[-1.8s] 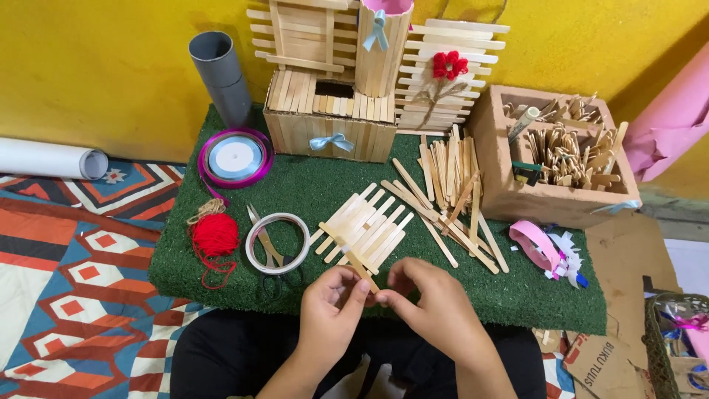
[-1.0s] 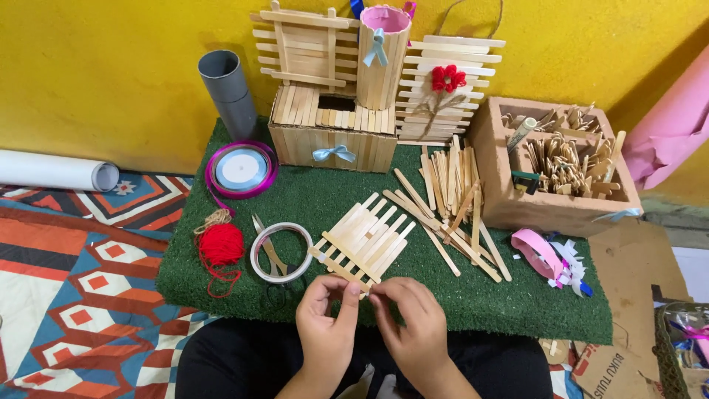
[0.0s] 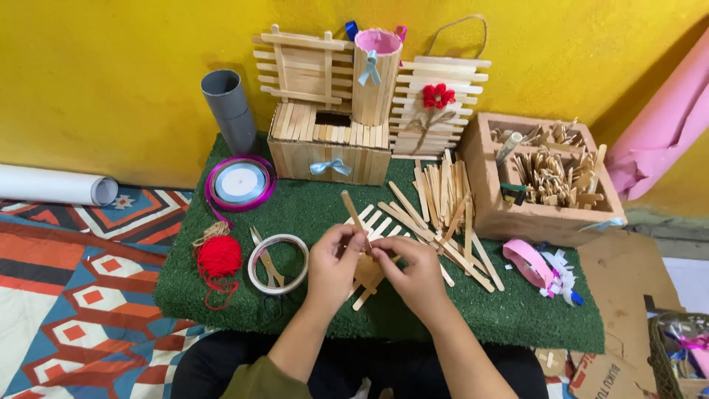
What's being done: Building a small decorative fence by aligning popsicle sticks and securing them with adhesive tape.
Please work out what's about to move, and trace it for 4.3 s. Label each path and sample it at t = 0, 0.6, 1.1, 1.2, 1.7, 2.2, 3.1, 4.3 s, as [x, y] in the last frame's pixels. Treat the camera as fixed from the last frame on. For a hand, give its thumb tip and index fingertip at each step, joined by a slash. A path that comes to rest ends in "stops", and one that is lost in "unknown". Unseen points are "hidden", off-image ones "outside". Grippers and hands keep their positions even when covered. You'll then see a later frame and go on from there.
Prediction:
wooden popsicle stick: [357, 221] [368, 222] [364, 215] stops
left hand: [364, 233]/[367, 238] [382, 234]/[372, 230] [373, 232]/[367, 232] [373, 232]/[369, 233] [377, 235]/[374, 232] [376, 235]/[372, 231] [374, 235]/[372, 230] [379, 235]/[379, 227]
right hand: [372, 253]/[369, 249] [376, 238]/[375, 235] [379, 239]/[375, 239] [379, 241]/[375, 240] [382, 244]/[377, 249] [383, 245]/[376, 249] [382, 248]/[376, 248] [387, 241]/[381, 248]

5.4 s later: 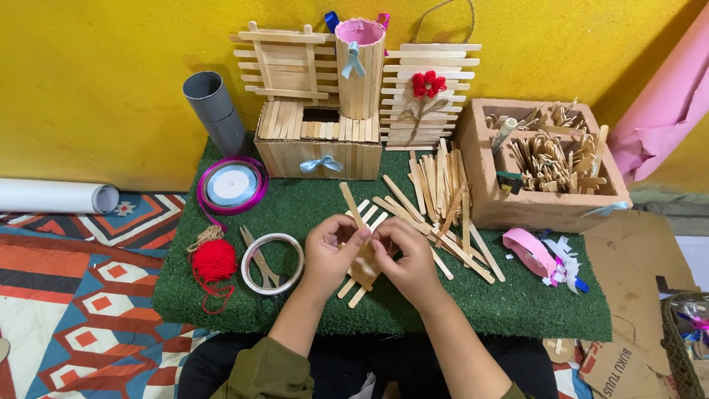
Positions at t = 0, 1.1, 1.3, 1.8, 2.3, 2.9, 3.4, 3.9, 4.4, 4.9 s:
wooden popsicle stick: [357, 214] [359, 212] [361, 212] [350, 218] [347, 218] [357, 225] [370, 235] [375, 256] [365, 257] [368, 261]
left hand: [371, 230]/[364, 233] [371, 231]/[365, 229] [371, 230]/[368, 227] [364, 227]/[360, 219] [363, 228]/[361, 216] [359, 227]/[357, 203] [373, 241]/[373, 230] [380, 254]/[382, 245] [374, 248]/[380, 234] [380, 261]/[383, 239]
right hand: [372, 241]/[371, 243] [375, 240]/[372, 245] [375, 241]/[373, 247] [372, 245]/[368, 244] [372, 242]/[372, 243] [457, 241]/[451, 243] [526, 258]/[531, 261] [409, 232]/[401, 218] [390, 225]/[392, 230] [394, 226]/[396, 233]

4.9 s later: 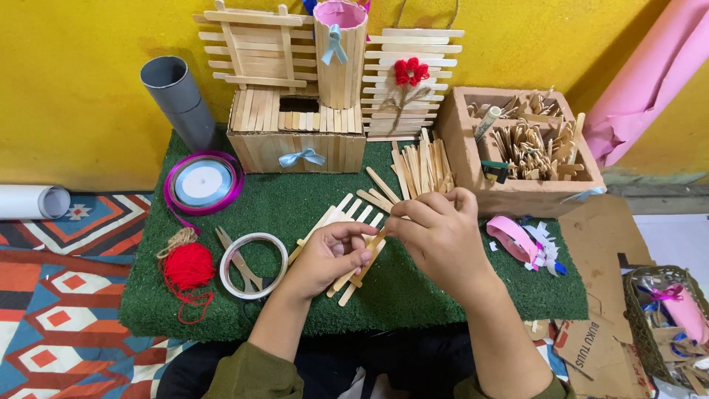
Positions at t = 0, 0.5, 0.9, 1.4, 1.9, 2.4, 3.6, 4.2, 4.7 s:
wooden popsicle stick: [360, 257] [364, 258] [369, 262] [374, 261] [354, 233] stops
left hand: [370, 255]/[372, 232] [374, 263]/[377, 232] [378, 264]/[381, 233] [381, 266]/[385, 231] [358, 234]/[354, 224] [364, 241]/[360, 234] [311, 261]/[315, 221] [298, 248]/[310, 214] [329, 249]/[330, 225]
right hand: [388, 221]/[390, 227] [396, 222]/[393, 227] [397, 228]/[396, 229] [398, 222]/[400, 229] [539, 245]/[528, 240] [411, 267]/[399, 258] [383, 255]/[387, 252] [381, 253]/[381, 249] [381, 250]/[380, 247]

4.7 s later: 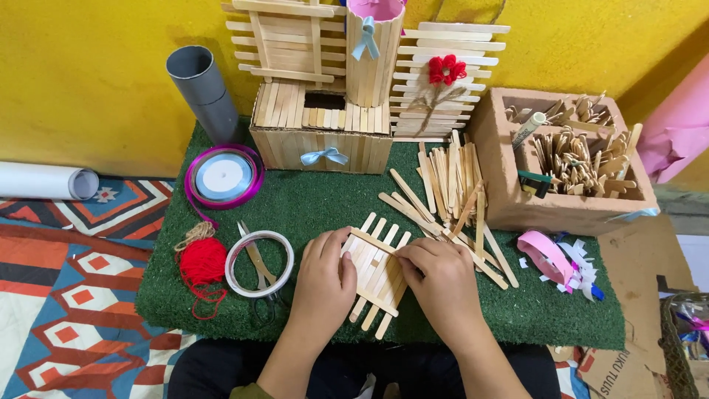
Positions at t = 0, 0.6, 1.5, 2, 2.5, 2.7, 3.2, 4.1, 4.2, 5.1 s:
popsicle stick fence panel: [372, 274] [372, 274] [372, 274] [372, 274] [372, 274] [372, 274] [372, 274] [398, 279] [398, 282] [384, 301]
left hand: [347, 258]/[349, 232] [366, 265]/[360, 236] [366, 267]/[358, 228] [371, 268]/[367, 242] [394, 278]/[380, 242] [396, 279]/[381, 245] [394, 279]/[384, 244] [383, 268]/[362, 222] [376, 267]/[350, 217] [361, 258]/[358, 242]
right hand: [401, 262]/[400, 259] [403, 262]/[403, 258] [404, 263]/[402, 259] [405, 266]/[399, 259] [437, 268]/[429, 240] [424, 269]/[421, 253] [423, 274]/[418, 264] [419, 271]/[422, 264] [422, 273]/[424, 266] [416, 263]/[415, 256]

